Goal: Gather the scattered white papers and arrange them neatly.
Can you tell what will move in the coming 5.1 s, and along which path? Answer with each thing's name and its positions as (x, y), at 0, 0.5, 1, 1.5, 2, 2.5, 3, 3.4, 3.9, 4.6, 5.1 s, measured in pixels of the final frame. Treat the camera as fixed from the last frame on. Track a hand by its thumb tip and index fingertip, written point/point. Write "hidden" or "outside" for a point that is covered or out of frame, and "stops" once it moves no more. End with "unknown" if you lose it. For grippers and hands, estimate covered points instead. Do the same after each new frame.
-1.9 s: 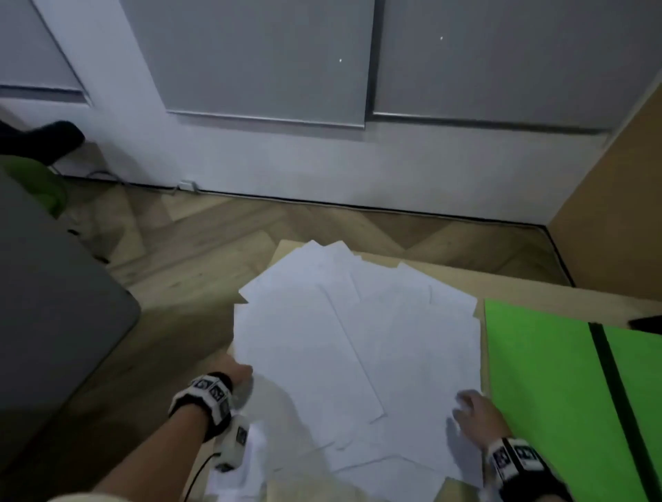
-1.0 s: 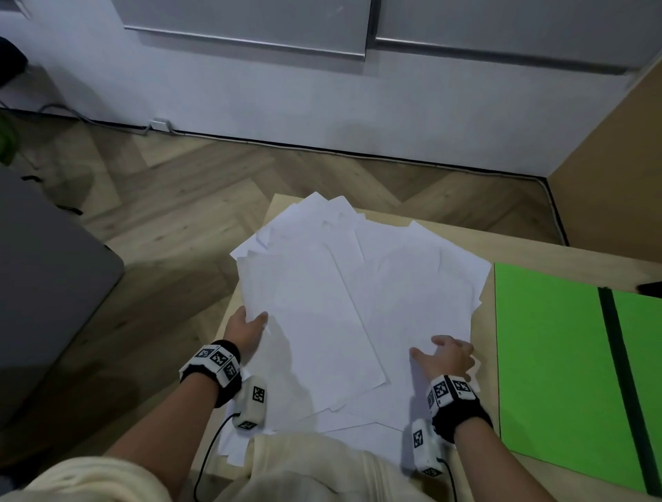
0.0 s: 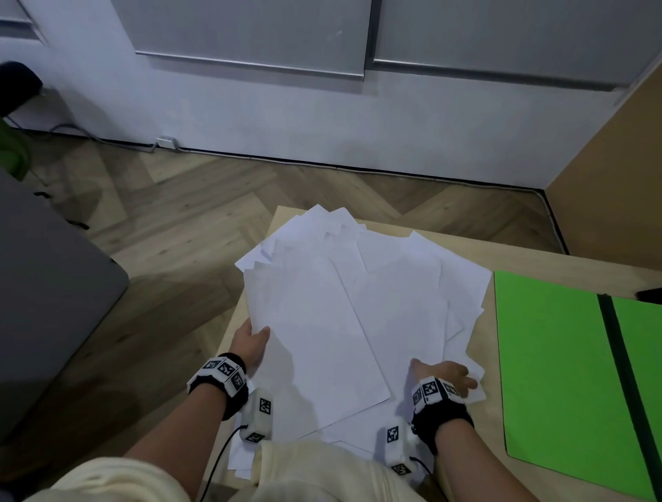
left hand: (266, 331)/(267, 323) (267, 321)/(266, 321) (281, 336)/(278, 331) (268, 339)/(271, 332) (275, 335)/(271, 332) (273, 329)/(273, 330) (279, 333)/(276, 326) (290, 328)/(283, 329) (274, 345)/(273, 340) (272, 328)/(269, 326) (273, 327)/(273, 320)
right hand: (410, 369)/(443, 377) (397, 353)/(401, 346) (418, 351)/(433, 340) (455, 358)/(474, 356) (426, 368)/(431, 363) (417, 355)/(419, 350) (407, 357)/(410, 351) (405, 348)/(413, 344) (417, 356)/(458, 360) (418, 338)/(433, 331) (432, 354)/(439, 348)

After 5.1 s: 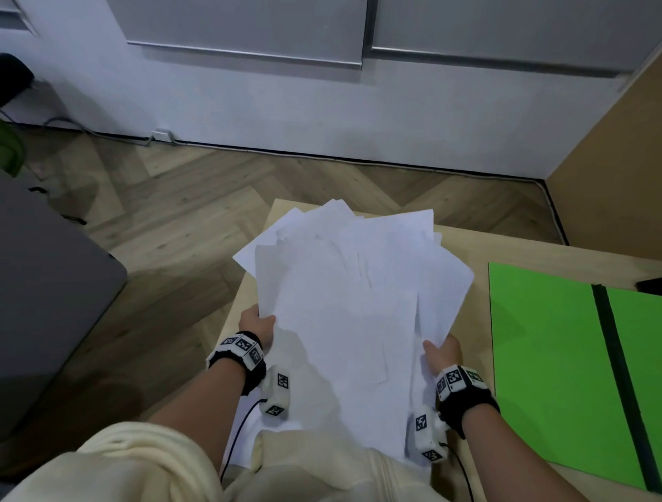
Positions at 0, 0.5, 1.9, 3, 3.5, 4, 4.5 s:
stack of white papers: (346, 329) (357, 329) (366, 323) (355, 329) (363, 327) (362, 320) (352, 307)
left hand: (272, 321)/(271, 314) (296, 318)/(301, 311) (303, 291)/(255, 304) (315, 321)/(297, 318) (319, 317)/(299, 305) (320, 315)/(304, 312) (310, 336)/(315, 318)
right hand: (430, 346)/(437, 340) (419, 313)/(435, 332) (424, 348)/(452, 351) (400, 347)/(420, 342) (399, 353)/(423, 344) (390, 359)/(417, 359) (407, 342)/(400, 333)

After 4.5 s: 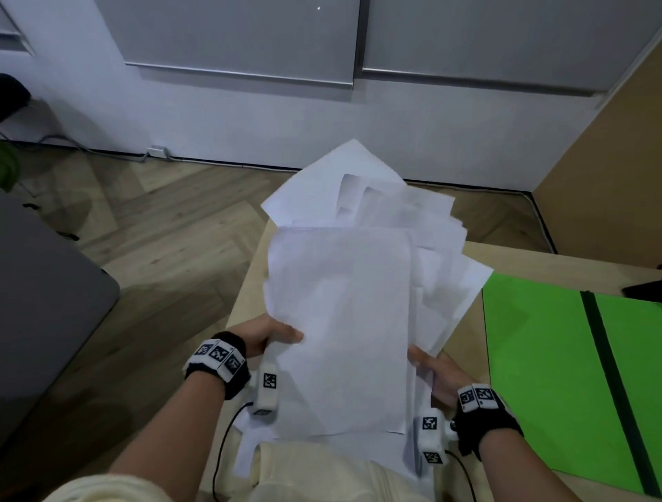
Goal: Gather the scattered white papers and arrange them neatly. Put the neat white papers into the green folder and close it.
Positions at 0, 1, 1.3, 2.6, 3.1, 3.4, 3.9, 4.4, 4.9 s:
stack of white papers: (350, 316) (354, 314) (361, 315) (360, 206) (363, 199) (360, 198) (370, 210) (367, 210) (361, 254)
left hand: (308, 345)/(313, 328) (315, 334)/(315, 335) (309, 321)/(311, 305) (330, 224)/(323, 195) (327, 179)/(317, 177) (322, 199)/(309, 200) (316, 205)/(314, 195) (320, 200)/(309, 188) (321, 234)/(324, 218)
right hand: (404, 350)/(397, 342) (387, 346)/(393, 342) (400, 329)/(411, 320) (420, 248)/(433, 246) (438, 232)/(451, 217) (465, 211)/(485, 206) (441, 271)/(444, 251) (431, 311)/(441, 219) (424, 270)/(417, 234)

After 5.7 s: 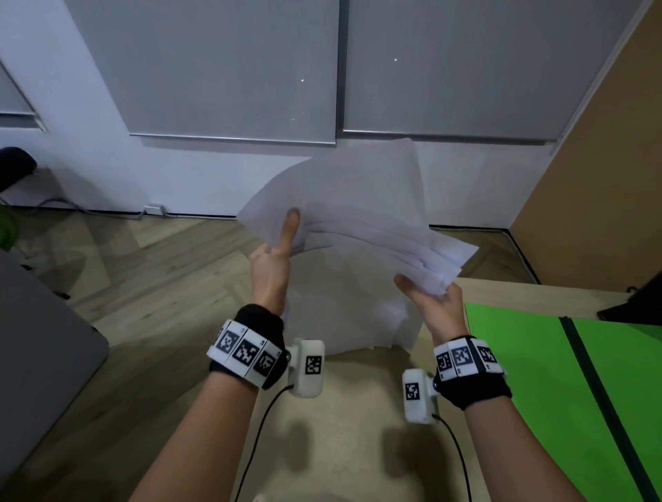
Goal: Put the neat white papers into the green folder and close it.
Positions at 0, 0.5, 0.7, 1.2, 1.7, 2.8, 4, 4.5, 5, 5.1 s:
stack of white papers: (354, 264) (356, 262) (357, 264) (361, 274) (368, 281) (377, 280) (367, 298) (369, 284) (372, 297) (371, 296)
left hand: (295, 211)/(293, 222) (261, 179)/(309, 208) (265, 176)/(301, 192) (308, 191)/(306, 228) (330, 293)/(320, 269) (330, 273)/(331, 266) (330, 298)/(329, 277) (321, 217)/(320, 229) (364, 228)/(322, 227) (362, 237)/(327, 232)
right hand: (399, 280)/(412, 271) (399, 293)/(399, 269) (392, 294)/(397, 270) (408, 287)/(408, 285) (420, 284)/(421, 288) (447, 308)/(454, 307) (404, 310)/(411, 294) (399, 286)/(408, 282) (395, 304)/(405, 289) (403, 295)/(411, 290)

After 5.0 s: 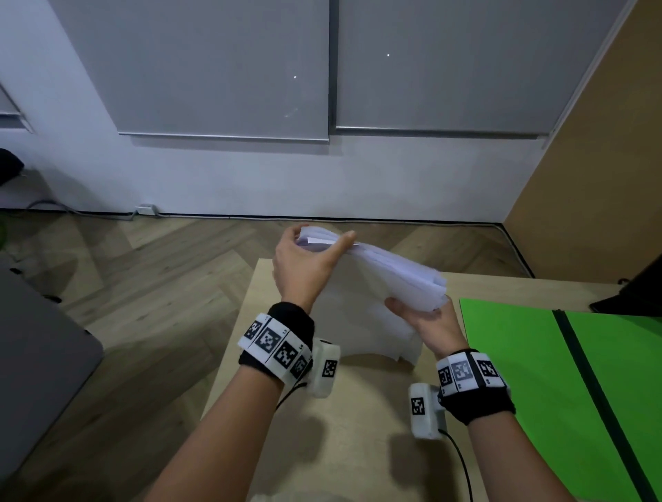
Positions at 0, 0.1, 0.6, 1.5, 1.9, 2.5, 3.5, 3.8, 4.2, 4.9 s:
stack of white papers: (365, 295) (364, 294) (345, 314) (333, 288) (340, 315) (338, 320) (342, 325) (345, 321) (348, 296) (358, 332)
left hand: (355, 226)/(313, 225) (354, 235)/(318, 230) (319, 257)/(319, 253) (250, 293)/(259, 292) (282, 321)/(277, 312) (280, 290)/(256, 288) (268, 279)/(259, 289) (285, 300)/(275, 294) (287, 300)/(280, 294) (286, 297)/(274, 303)
right hand: (388, 302)/(398, 286) (397, 292)/(404, 287) (372, 267)/(394, 286) (411, 298)/(408, 297) (398, 318)/(405, 317) (410, 287)/(409, 302) (399, 318)/(418, 302) (402, 329)/(407, 320) (407, 310)/(417, 301) (425, 311)/(422, 313)

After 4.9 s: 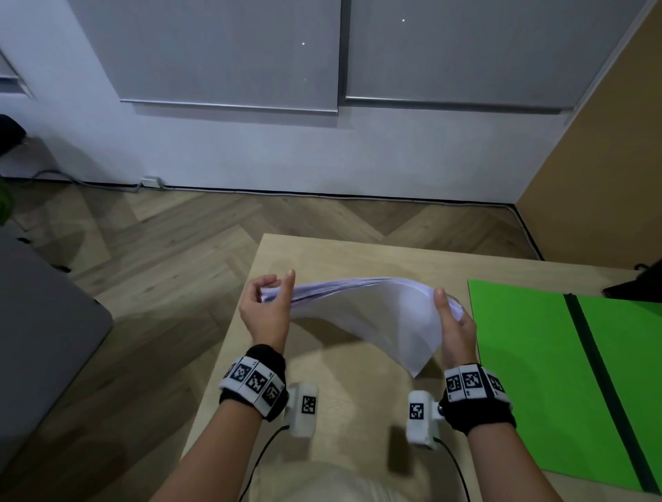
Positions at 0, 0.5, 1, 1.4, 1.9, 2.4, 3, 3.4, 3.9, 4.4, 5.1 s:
stack of white papers: (364, 311) (366, 308) (359, 294) (363, 258) (367, 279) (370, 278) (363, 291) (368, 296) (357, 291) (357, 290) (370, 310)
left hand: (291, 272)/(279, 278) (296, 255)/(288, 261) (339, 259)/(329, 261) (308, 242)/(310, 233) (323, 225)/(329, 232) (325, 219)/(327, 237) (308, 263)/(313, 254) (295, 229)/(304, 250) (308, 247)/(301, 231) (307, 276)/(316, 260) (323, 305)/(318, 311)
right hand: (434, 291)/(430, 293) (421, 305)/(428, 308) (419, 254)/(440, 276) (425, 241)/(421, 241) (417, 265)/(435, 243) (421, 282)/(425, 241) (409, 265)/(407, 261) (440, 243)/(415, 246) (413, 254)/(410, 230) (410, 256)/(404, 262) (427, 237)/(422, 236)

